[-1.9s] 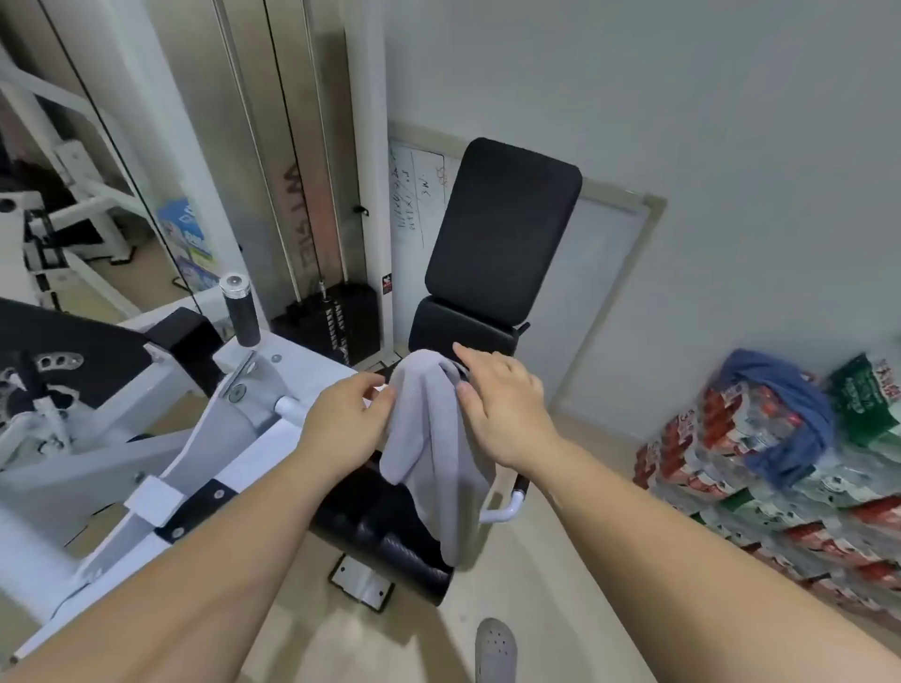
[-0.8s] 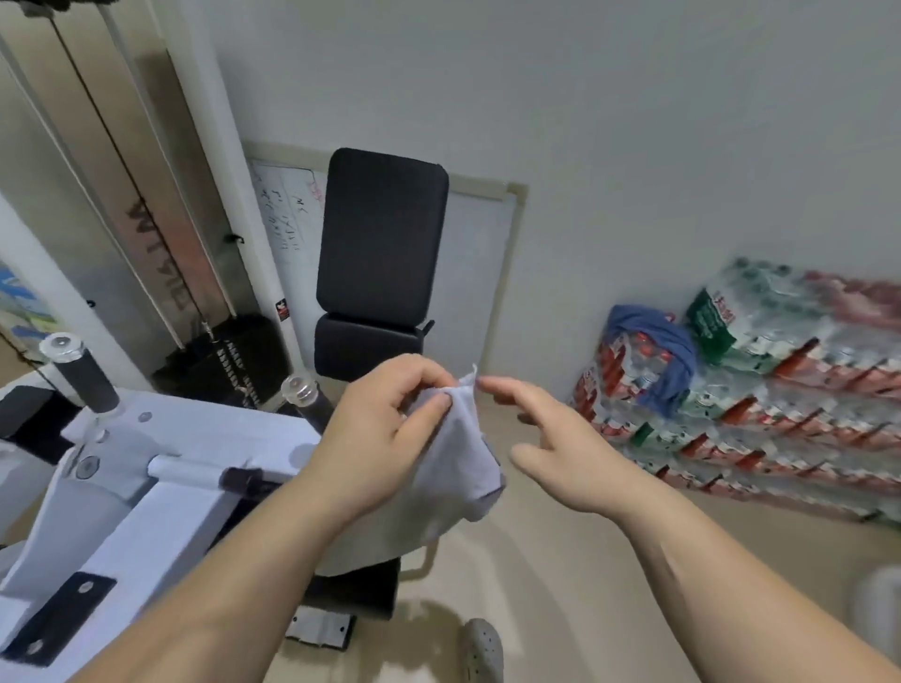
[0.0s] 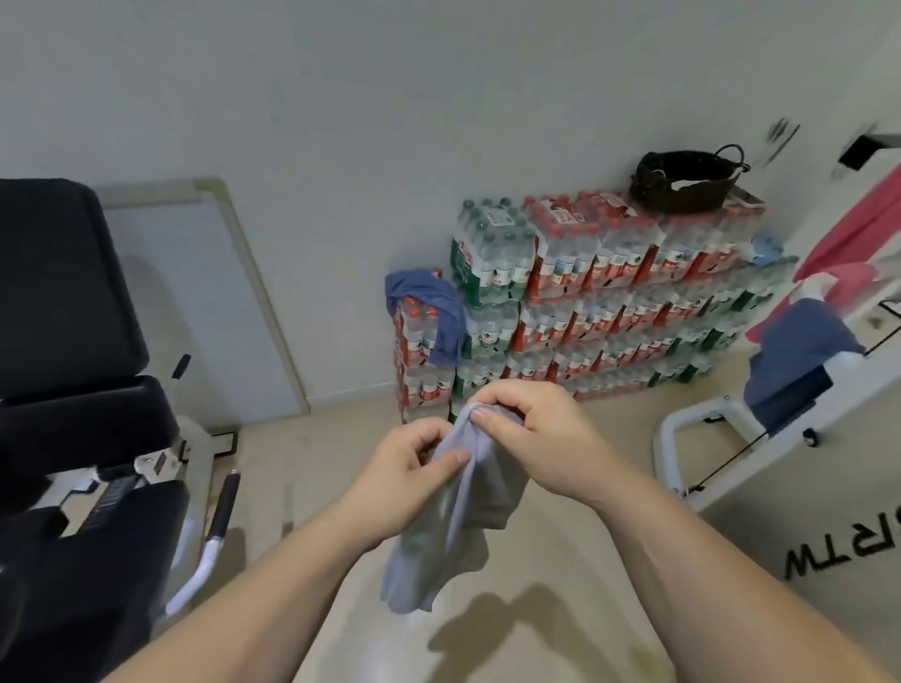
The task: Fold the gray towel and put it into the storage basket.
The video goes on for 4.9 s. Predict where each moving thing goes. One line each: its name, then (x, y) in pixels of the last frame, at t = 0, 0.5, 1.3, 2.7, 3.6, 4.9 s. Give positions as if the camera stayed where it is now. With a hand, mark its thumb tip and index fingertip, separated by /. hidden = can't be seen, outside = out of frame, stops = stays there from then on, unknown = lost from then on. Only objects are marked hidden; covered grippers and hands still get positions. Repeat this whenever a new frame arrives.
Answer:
gray towel: (458, 507) (593, 396) (604, 255) (575, 210) stops
left hand: (468, 451)/(464, 461) (578, 374)/(578, 369) (579, 246)/(567, 247) (548, 189)/(544, 188) (532, 203)/(533, 210) (527, 207)/(529, 214)
right hand: (475, 412)/(462, 422) (605, 340)/(601, 348) (630, 229)/(622, 233) (588, 211)/(598, 198) (570, 207)/(568, 197) (573, 205)/(570, 194)

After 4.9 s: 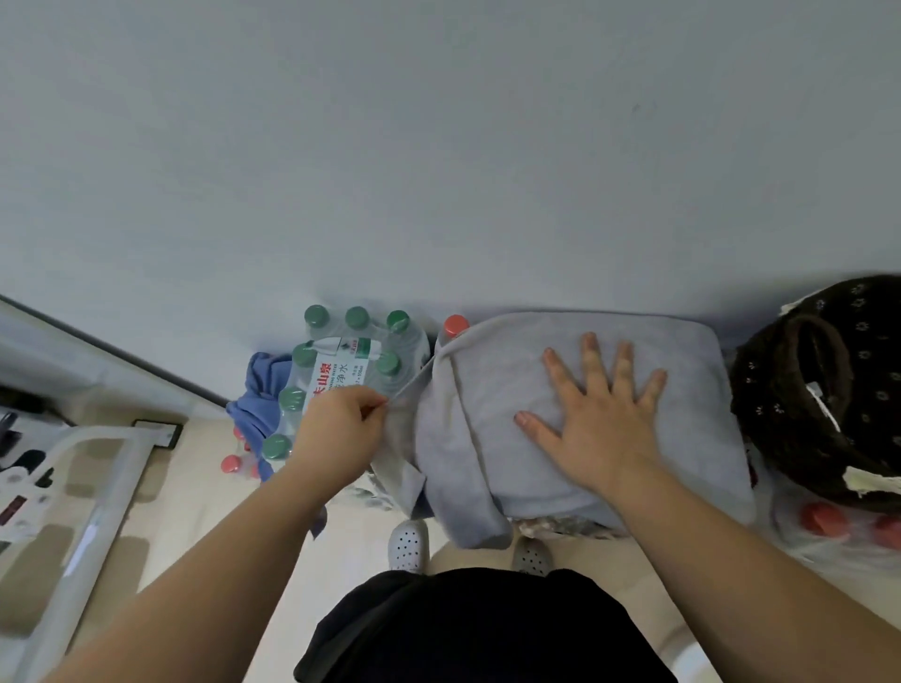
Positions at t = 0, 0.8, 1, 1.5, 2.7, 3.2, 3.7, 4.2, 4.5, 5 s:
gray towel: (528, 423) (473, 410) (450, 404) (421, 402) (405, 399) (412, 398) (506, 406) (541, 416) (578, 408) (591, 430)
left hand: (382, 404)/(391, 415) (301, 391)/(298, 380) (280, 339)/(271, 359) (266, 375)/(271, 352) (241, 458)/(235, 459) (258, 431)/(253, 429) (557, 475)/(553, 472) (584, 470)/(591, 466) (665, 483)/(679, 473) (505, 437)/(509, 444)
right hand: (522, 407)/(555, 345) (376, 415)/(414, 367) (375, 415)/(420, 370) (296, 380)/(337, 334) (288, 328)/(275, 317) (313, 285)/(308, 267) (590, 301)/(560, 297) (596, 369)/(589, 324) (667, 354)/(667, 309) (535, 390)/(542, 335)

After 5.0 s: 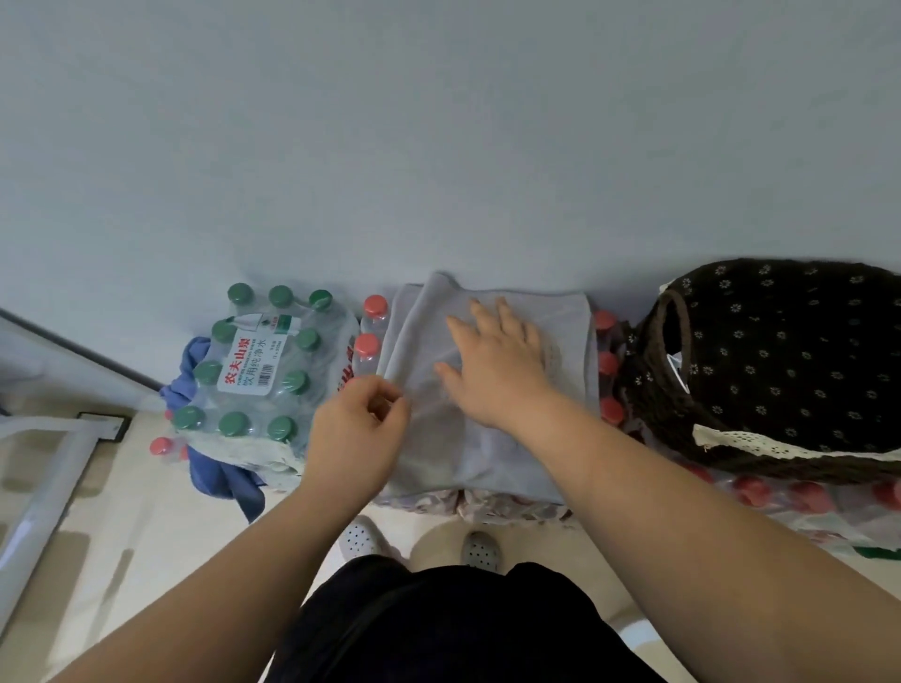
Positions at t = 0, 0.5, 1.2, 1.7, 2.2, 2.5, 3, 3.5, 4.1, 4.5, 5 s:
gray towel: (486, 397) (478, 392) (448, 399) (290, 388) (258, 377) (270, 375) (279, 371) (271, 370) (254, 370) (286, 372) (303, 378)
left hand: (401, 401)/(403, 407) (370, 456)/(357, 464) (338, 477)/(336, 476) (161, 460)/(157, 465) (171, 429)/(151, 423) (304, 456)/(284, 449) (376, 455)/(337, 439) (326, 472)/(315, 460) (304, 455)/(282, 472) (377, 450)/(357, 471) (234, 288)/(221, 282)
right hand: (438, 360)/(450, 311) (393, 357)/(408, 349) (381, 292)/(372, 294) (238, 293)/(233, 294) (284, 341)/(312, 320) (364, 361)/(390, 335) (375, 341)/(384, 311) (369, 341)/(382, 327) (375, 313)/(365, 308) (398, 337)/(399, 330) (402, 293)/(432, 303)

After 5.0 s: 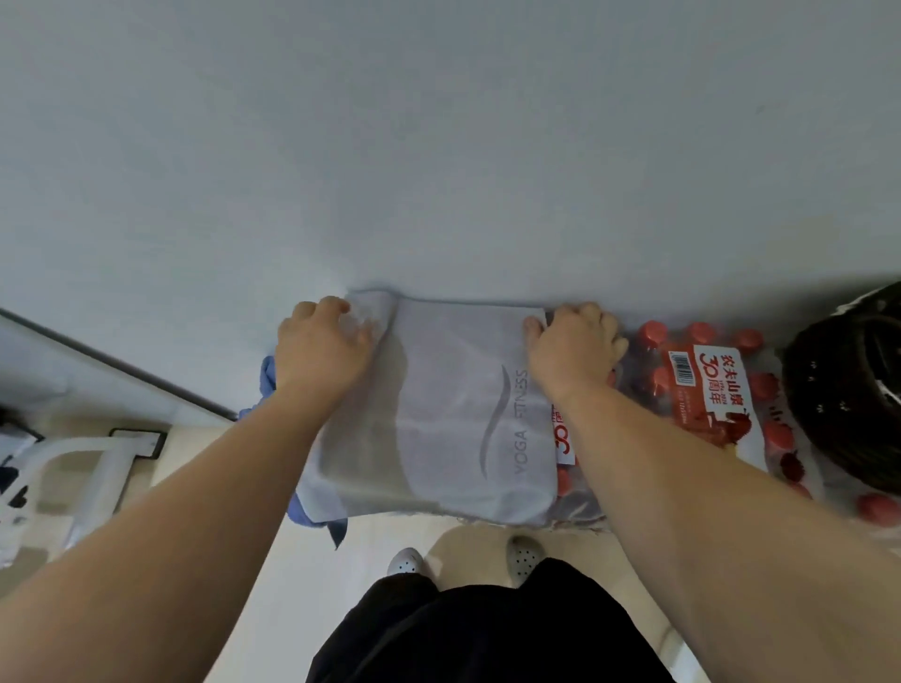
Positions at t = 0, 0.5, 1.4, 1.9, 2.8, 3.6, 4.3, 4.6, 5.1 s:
gray towel: (436, 411) (438, 408) (450, 423) (449, 401) (454, 430) (449, 429) (464, 422) (458, 421) (468, 423)
left hand: (365, 320)/(342, 312) (341, 303)/(345, 298) (270, 289)/(265, 276) (306, 263)/(318, 266) (328, 485)/(337, 477) (423, 419)/(391, 364) (423, 410)/(399, 353) (390, 399)/(346, 366) (374, 392)/(365, 382)
right hand: (535, 317)/(558, 325) (539, 315)/(541, 313) (646, 314)/(643, 296) (608, 283)/(582, 266) (595, 447)/(578, 434) (449, 418)/(478, 354) (428, 425)/(468, 357) stops

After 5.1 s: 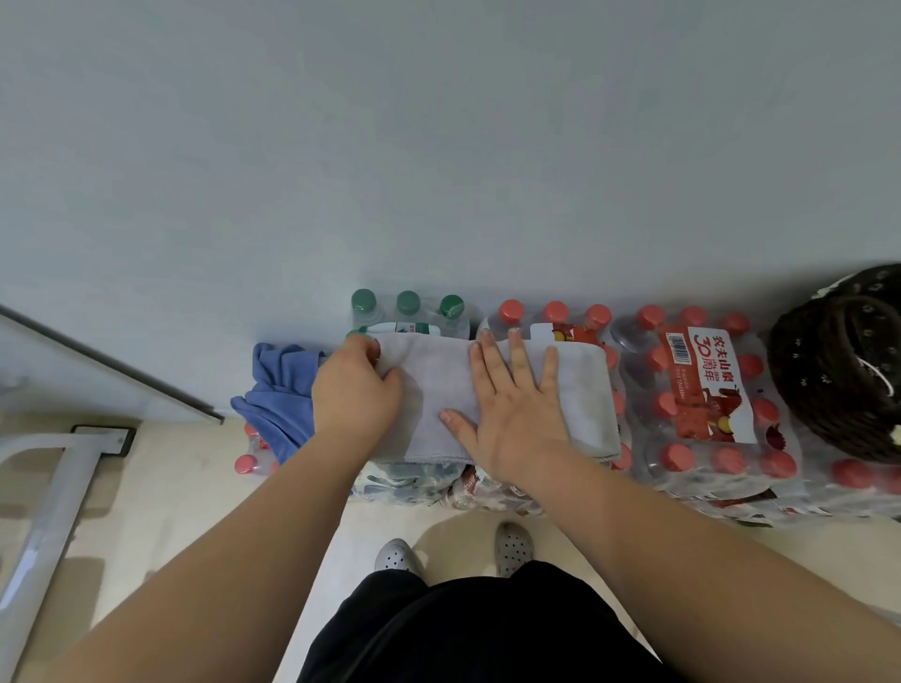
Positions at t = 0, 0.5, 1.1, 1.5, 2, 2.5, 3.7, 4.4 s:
gray towel: (481, 400) (523, 393) (563, 392) (554, 396) (566, 400) (558, 393) (564, 379) (574, 405)
left hand: (389, 370)/(378, 360) (488, 342)/(480, 317) (561, 369)/(567, 339) (589, 407)/(571, 351) (624, 431)/(582, 349) (543, 410)/(504, 389) (558, 391)/(548, 327) (557, 428)/(556, 372)
right hand: (445, 405)/(478, 340) (543, 399)/(556, 335) (602, 414)/(593, 375) (598, 408)/(590, 393) (594, 382)/(584, 339) (548, 426)/(542, 355) (577, 374)/(569, 296) (591, 459)/(588, 383)

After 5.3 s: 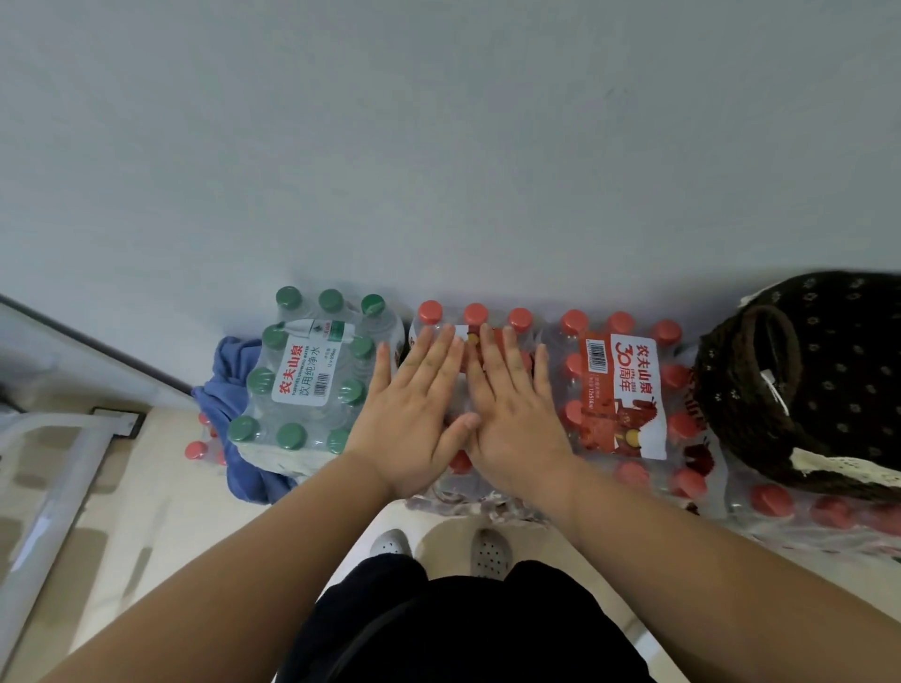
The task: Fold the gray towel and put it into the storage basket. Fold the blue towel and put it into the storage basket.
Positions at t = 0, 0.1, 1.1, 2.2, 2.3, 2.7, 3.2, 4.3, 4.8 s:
gray towel: (462, 401) (462, 401) (498, 417) outside (853, 380) (845, 387) (800, 374) (830, 420) hidden
left hand: (474, 407)/(455, 339) (473, 412)/(459, 348) (499, 409)/(553, 382) (862, 369)/(848, 313) (853, 375)/(820, 324) (814, 386)/(791, 326) (800, 383)/(777, 320) (388, 454)/(371, 380) (172, 473)/(164, 423)
right hand: (455, 409)/(475, 342) (457, 406)/(479, 342) (534, 427)/(571, 366) outside (853, 359)/(844, 309) (814, 384)/(800, 316) (757, 402)/(755, 333) (420, 437)/(437, 352) (197, 453)/(208, 382)

